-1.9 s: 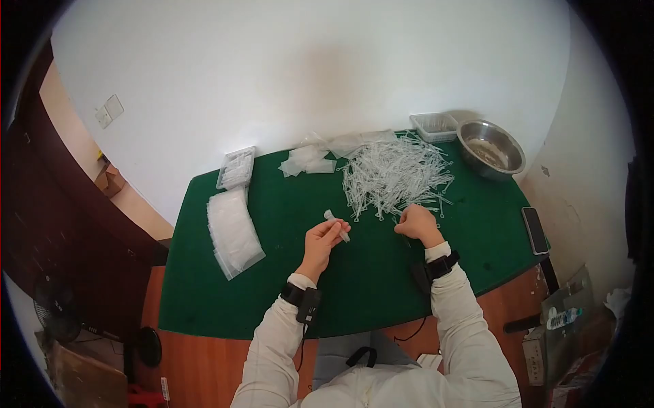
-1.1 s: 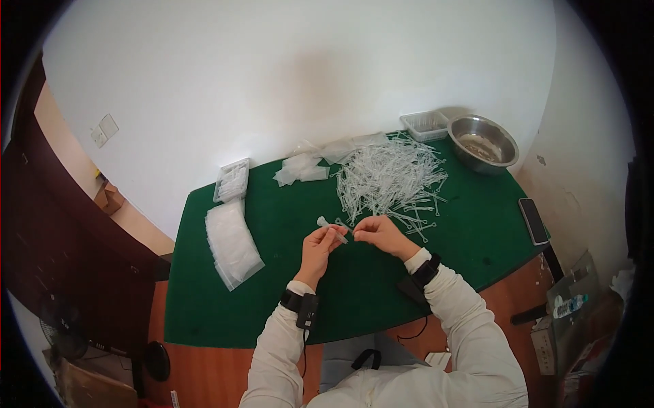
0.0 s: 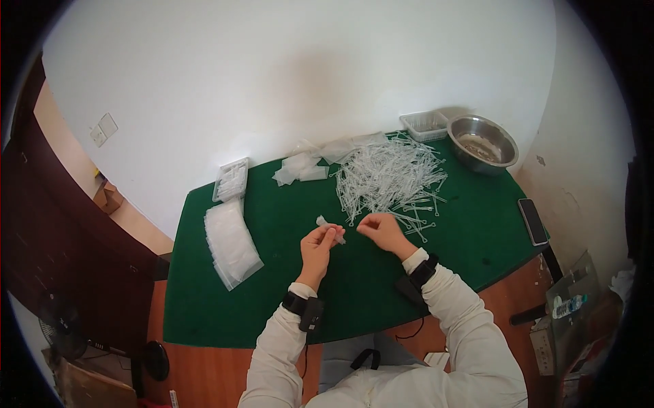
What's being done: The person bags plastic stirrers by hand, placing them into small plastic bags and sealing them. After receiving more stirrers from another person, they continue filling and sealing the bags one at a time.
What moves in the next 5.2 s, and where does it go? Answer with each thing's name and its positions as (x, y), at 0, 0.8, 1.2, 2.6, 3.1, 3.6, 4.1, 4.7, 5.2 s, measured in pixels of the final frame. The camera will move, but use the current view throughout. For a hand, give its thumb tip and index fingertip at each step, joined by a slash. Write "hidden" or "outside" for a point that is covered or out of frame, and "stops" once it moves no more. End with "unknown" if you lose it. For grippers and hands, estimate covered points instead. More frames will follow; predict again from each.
bundle of clear plastic stirrers: (331, 231) (331, 230) (331, 230) (337, 232) (343, 234) (347, 235) (333, 231) (319, 227) (310, 223)
small clear zip bag: (314, 173) (314, 173) (314, 173) (314, 173) (314, 173) (314, 173) (314, 173) (304, 170) (358, 238)
right hand: (358, 231)/(362, 231) (372, 224)/(376, 215) (383, 210)/(380, 208) (351, 240)/(350, 241) (352, 244)/(349, 242) (349, 238)/(349, 232) (335, 208)/(334, 205) (314, 168)/(319, 162) (344, 224)/(343, 219)

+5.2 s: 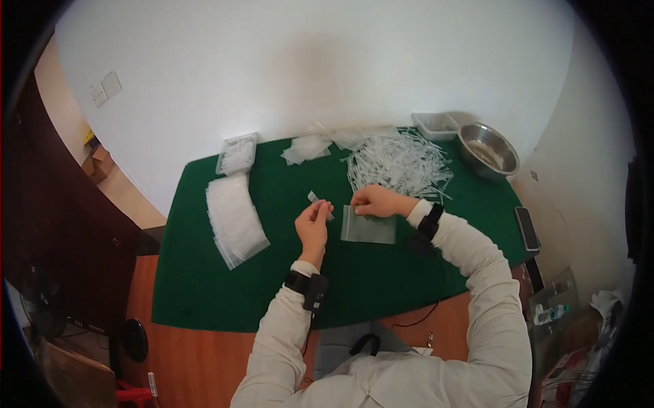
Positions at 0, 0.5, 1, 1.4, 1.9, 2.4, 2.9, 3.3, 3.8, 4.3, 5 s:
bundle of clear plastic stirrers: (321, 206) (325, 209) (323, 209) (338, 213) (350, 224) (353, 230) (351, 226) (349, 208) (344, 216) (342, 223) (344, 218)
small clear zip bag: (369, 225) (367, 225) (359, 225) (357, 234) (358, 252) (357, 255) (359, 238) (353, 219) (348, 216) (346, 220) (349, 213)
left hand: (323, 204)/(324, 201) (328, 208)/(329, 205) (323, 207)/(328, 204) (340, 215)/(345, 212) (353, 227)/(354, 225) (342, 233)/(343, 223) (343, 218)/(341, 208) (331, 208)/(327, 199) (329, 205)/(331, 202) (328, 208)/(330, 208) (347, 229)/(346, 226)
right hand: (357, 211)/(355, 205) (342, 241)/(350, 204) (338, 239)/(345, 201) (338, 235)/(347, 197) (352, 216)/(347, 213) (356, 216)/(354, 213) (355, 210)/(350, 204) (377, 188)/(365, 184) (351, 215)/(346, 215) (350, 218)/(348, 222) (355, 212)/(354, 214)

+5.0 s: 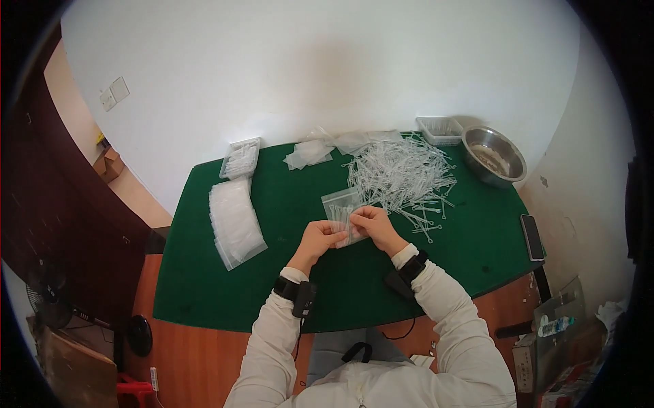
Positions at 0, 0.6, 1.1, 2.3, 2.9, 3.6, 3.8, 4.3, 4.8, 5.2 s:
bundle of clear plastic stirrers: (342, 222) (347, 226) (346, 236) (348, 254) (348, 258) (347, 258) (346, 255) (346, 253) (342, 262) (344, 264)
small clear zip bag: (346, 217) (352, 222) (350, 229) (353, 250) (353, 254) (352, 253) (350, 250) (351, 247) (346, 258) (347, 260)
left hand: (345, 234)/(344, 230) (349, 240)/(347, 241) (340, 222)/(340, 222) (345, 227)/(345, 226) (344, 231)/(343, 228) (341, 230)/(341, 228) (339, 228)/(339, 227) (338, 227)/(339, 226) (346, 233)/(346, 229) (348, 235)/(347, 233)
right hand: (353, 217)/(352, 219) (354, 218)/(354, 220) (352, 222)/(352, 225) (350, 227)/(351, 226) (348, 230)/(350, 229) (353, 228)/(353, 228) (356, 225)/(356, 225) (362, 223)/(361, 222) (354, 231)/(354, 230) unknown

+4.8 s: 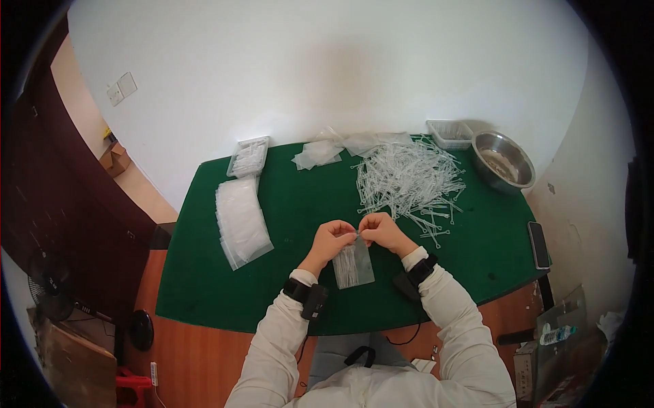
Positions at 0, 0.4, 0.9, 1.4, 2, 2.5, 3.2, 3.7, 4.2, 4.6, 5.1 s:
small clear zip bag: (353, 261) (353, 263) (352, 263) (352, 261) (353, 256) (354, 251) (359, 250) (362, 252) stops
left hand: (353, 236)/(353, 232) (355, 238)/(354, 236) (352, 237)/(352, 235) (349, 236)/(349, 235) (344, 234)/(345, 232) (338, 229)/(339, 228) (338, 229)/(342, 228) (342, 232)/(345, 229) (349, 233)/(350, 229) (349, 235)/(348, 234) (345, 234)/(346, 233)

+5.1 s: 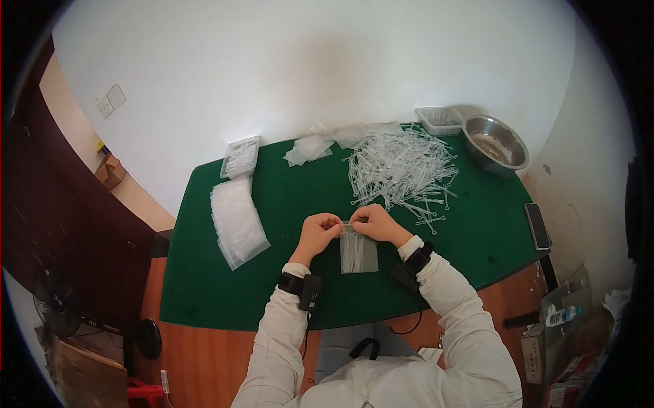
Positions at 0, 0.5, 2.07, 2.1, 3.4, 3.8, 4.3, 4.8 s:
bundle of clear plastic stirrers: (354, 252) (351, 250) (341, 259) (341, 259) (345, 252) (347, 251) (335, 234) (304, 251)
small clear zip bag: (359, 248) (356, 245) (345, 255) (345, 255) (350, 246) (351, 246) (336, 229) (295, 248)
left hand: (340, 226)/(341, 225) (336, 224)/(336, 223) (347, 229)/(344, 227) (347, 230)/(345, 227) (330, 227)/(331, 226) (330, 227)/(332, 226) (322, 216)/(325, 220) (278, 252)/(279, 255)
right hand: (355, 226)/(354, 225) (360, 223)/(358, 221) (353, 227)/(353, 226) (353, 228)/(354, 226) (362, 223)/(361, 221) (361, 222)/(362, 221) (345, 226)/(346, 227) (314, 229)/(316, 231)

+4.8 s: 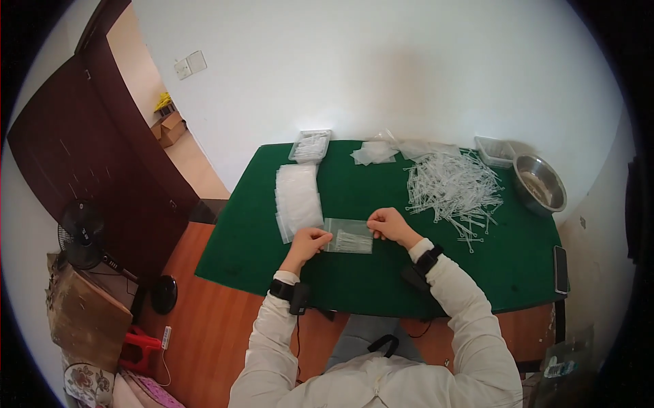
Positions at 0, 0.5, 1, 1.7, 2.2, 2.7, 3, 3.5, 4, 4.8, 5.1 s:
bundle of clear plastic stirrers: (354, 242) (308, 226) hidden hidden hidden hidden hidden hidden hidden hidden hidden
small clear zip bag: (348, 236) (304, 222) (302, 217) (297, 198) (295, 200) (290, 199) (300, 192) (294, 205) stops
stack of filled clear bags: (297, 201) (297, 201) (299, 196) (297, 188) (296, 189) (291, 187) (300, 184) (294, 191) stops
bunch of empty clear bags: (418, 150) (418, 150) (418, 150) (418, 150) (418, 150) (418, 150) (418, 150) (418, 150) (418, 150) (409, 148) (388, 152)
left hand: (330, 236)/(329, 240) (291, 231)/(288, 232) (295, 236)/(283, 226) (289, 212)/(275, 197) (290, 201)/(265, 191) (284, 202)/(259, 190) (304, 197)/(278, 177) (415, 235)/(406, 204) (414, 238)/(405, 210) (419, 246)/(414, 218) (418, 246)/(415, 219)
right hand: (368, 223)/(369, 226) (318, 208)/(324, 204) (315, 230)/(324, 199) (307, 206)/(324, 188) (313, 206)/(325, 188) (423, 202)/(426, 188) (469, 217)/(468, 214) (463, 236)/(457, 236) (465, 191)/(465, 188) (414, 157)/(422, 152) (393, 162)/(395, 161)

